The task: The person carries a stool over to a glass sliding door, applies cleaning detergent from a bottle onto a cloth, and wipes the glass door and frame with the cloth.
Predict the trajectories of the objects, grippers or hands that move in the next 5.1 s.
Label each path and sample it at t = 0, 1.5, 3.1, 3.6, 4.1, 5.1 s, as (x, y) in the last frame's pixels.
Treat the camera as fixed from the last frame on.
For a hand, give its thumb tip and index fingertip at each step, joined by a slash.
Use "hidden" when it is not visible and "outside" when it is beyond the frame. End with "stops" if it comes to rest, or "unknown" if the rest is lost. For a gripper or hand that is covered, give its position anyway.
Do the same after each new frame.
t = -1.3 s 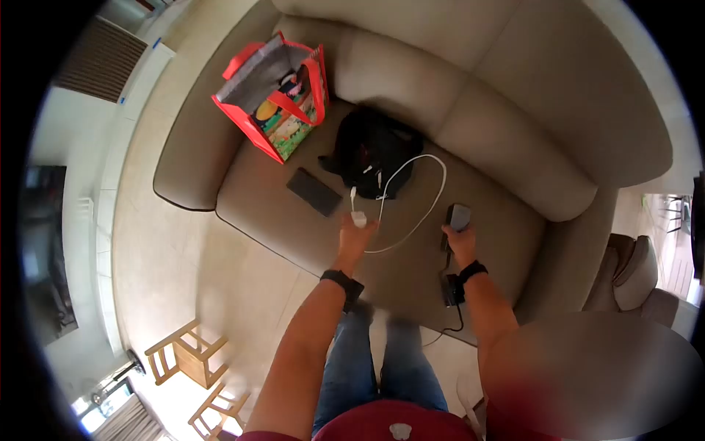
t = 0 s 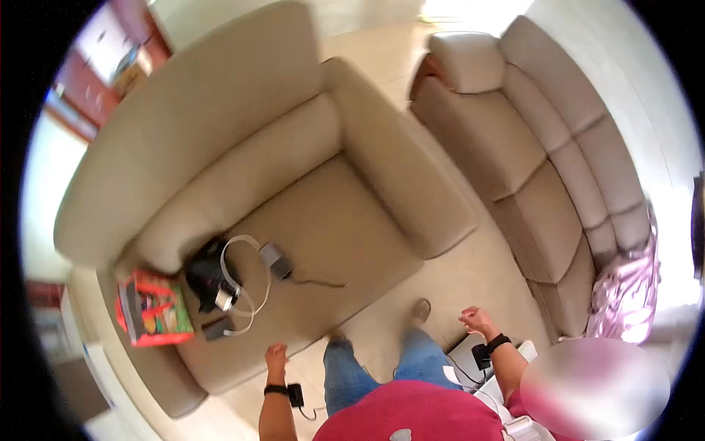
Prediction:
left hand: (283, 344)/(284, 346) (454, 152)/(447, 163) unknown
right hand: (459, 320)/(462, 316) (505, 109)/(500, 109) unknown

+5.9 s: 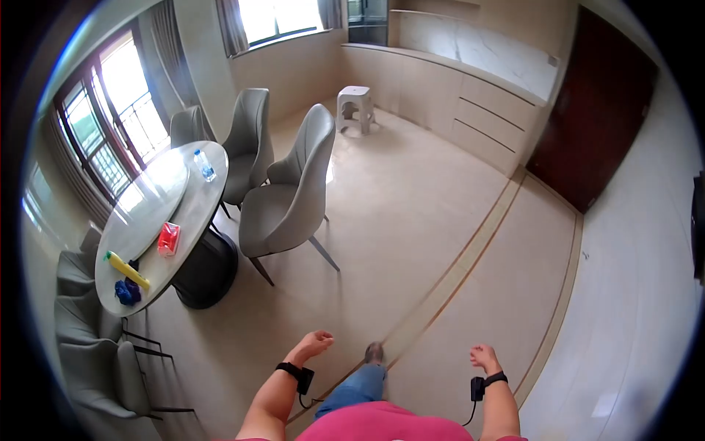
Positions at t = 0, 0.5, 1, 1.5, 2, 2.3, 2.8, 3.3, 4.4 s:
white plastic stool: (355, 107) (355, 107) (355, 107) (355, 107) (355, 107) (355, 107) (353, 107) (346, 114) (434, 158)
left hand: (332, 340)/(331, 339) (346, 244)/(343, 249) (362, 210)/(362, 215) (351, 168)/(352, 172) unknown
right hand: (471, 353)/(471, 352) (483, 270)/(483, 274) (454, 149)/(451, 152) (391, 103)/(393, 106) unknown

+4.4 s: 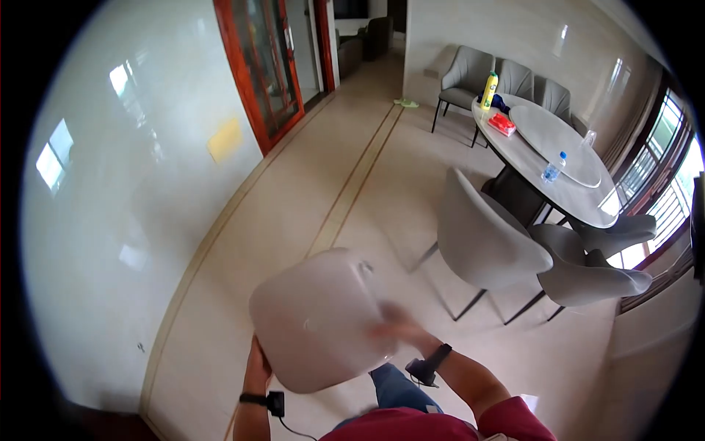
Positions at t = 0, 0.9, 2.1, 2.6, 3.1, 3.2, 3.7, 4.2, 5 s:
white plastic stool: (322, 320) (300, 154) (344, 92) (334, 83) (323, 85) (321, 90) (306, 105) stops
blue cloth: (497, 101) (497, 101) hidden (417, 84) (395, 81) (394, 80) (380, 80) (354, 76) (349, 66)
dark purple cloth: (506, 110) (506, 110) hidden hidden (384, 90) (386, 92) (375, 94) (372, 85) (368, 69)
left hand: (254, 331)/(275, 328) (273, 146)/(279, 147) (328, 84)/(331, 87) (320, 75)/(321, 81) (307, 83)/(311, 84) (304, 88)/(307, 90) (292, 107)/(294, 110) (302, 84)/(298, 86) (348, 55)/(351, 62)
right hand: (373, 332)/(377, 304) (390, 125)/(391, 128) (446, 75)/(455, 74) (401, 71)/(405, 71) (390, 66)/(392, 65) (387, 65)/(389, 64) (367, 64)/(369, 65) (345, 60)/(347, 61) (370, 48)/(372, 49)

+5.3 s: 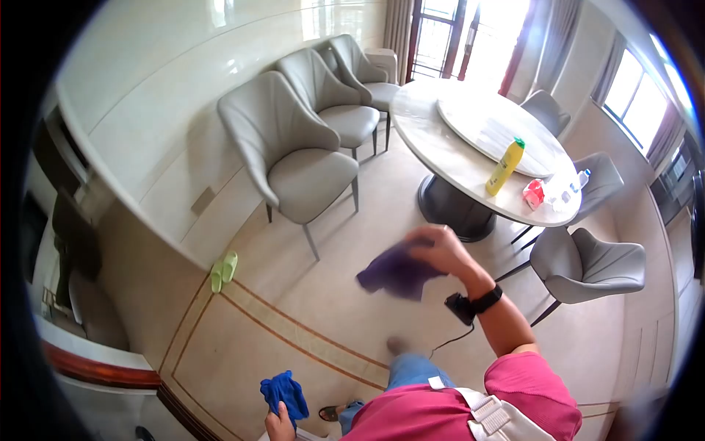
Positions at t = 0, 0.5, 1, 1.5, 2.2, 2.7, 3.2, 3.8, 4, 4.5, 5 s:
blue cloth: (284, 396) (326, 363) outside outside hidden hidden hidden hidden hidden hidden hidden
dark purple cloth: (399, 271) (471, 162) hidden hidden hidden hidden hidden hidden hidden hidden hidden
left hand: (280, 403)/(283, 407) (314, 381)/(302, 375) outside outside unknown
right hand: (414, 253)/(408, 242) (470, 153)/(472, 149) (283, 234)/(276, 231) (131, 394)/(128, 394) unknown

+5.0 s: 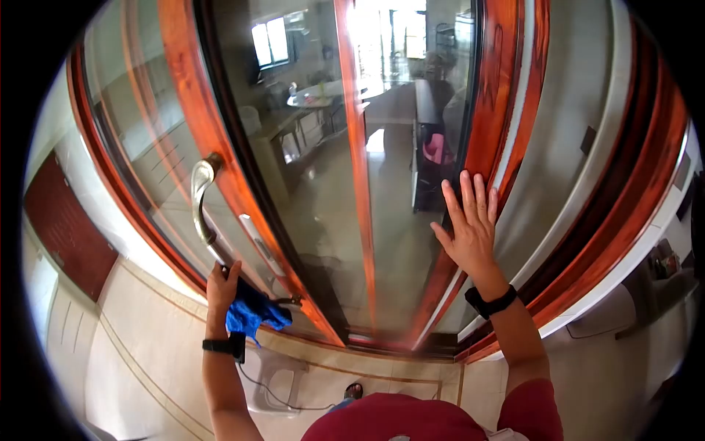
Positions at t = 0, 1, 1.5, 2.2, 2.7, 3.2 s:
blue cloth: (254, 312) (248, 301) (256, 318) (261, 332) (288, 389) (244, 436)
red-framed sliding glass door panel: (358, 187) (427, 52) (425, 74) (377, 160) (328, 272) (328, 272)
left hand: (238, 262)/(230, 265) (235, 265)/(228, 267) (236, 267)/(227, 266) (254, 294)/(239, 288) (281, 384)/(283, 378) outside
right hand: (443, 220)/(452, 181) (553, 223)/(562, 198) (557, 225)/(568, 199) (545, 229)/(549, 208) (331, 382)/(313, 354) (258, 421)/(257, 418)

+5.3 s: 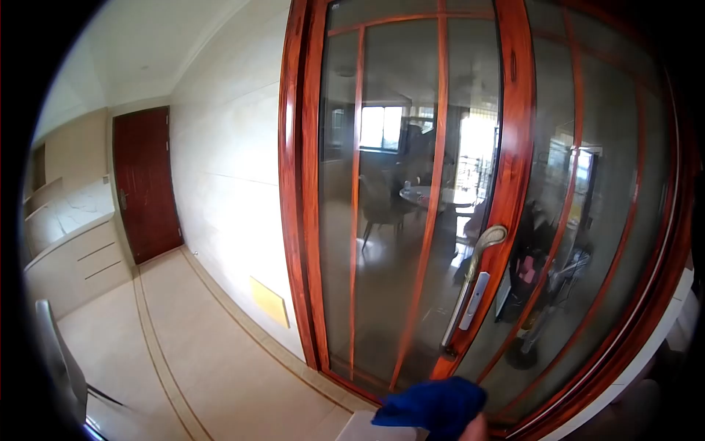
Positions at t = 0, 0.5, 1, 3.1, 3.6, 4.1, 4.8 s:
blue cloth: hidden (557, 386) (610, 400) hidden (325, 95) (363, 112) (434, 153)

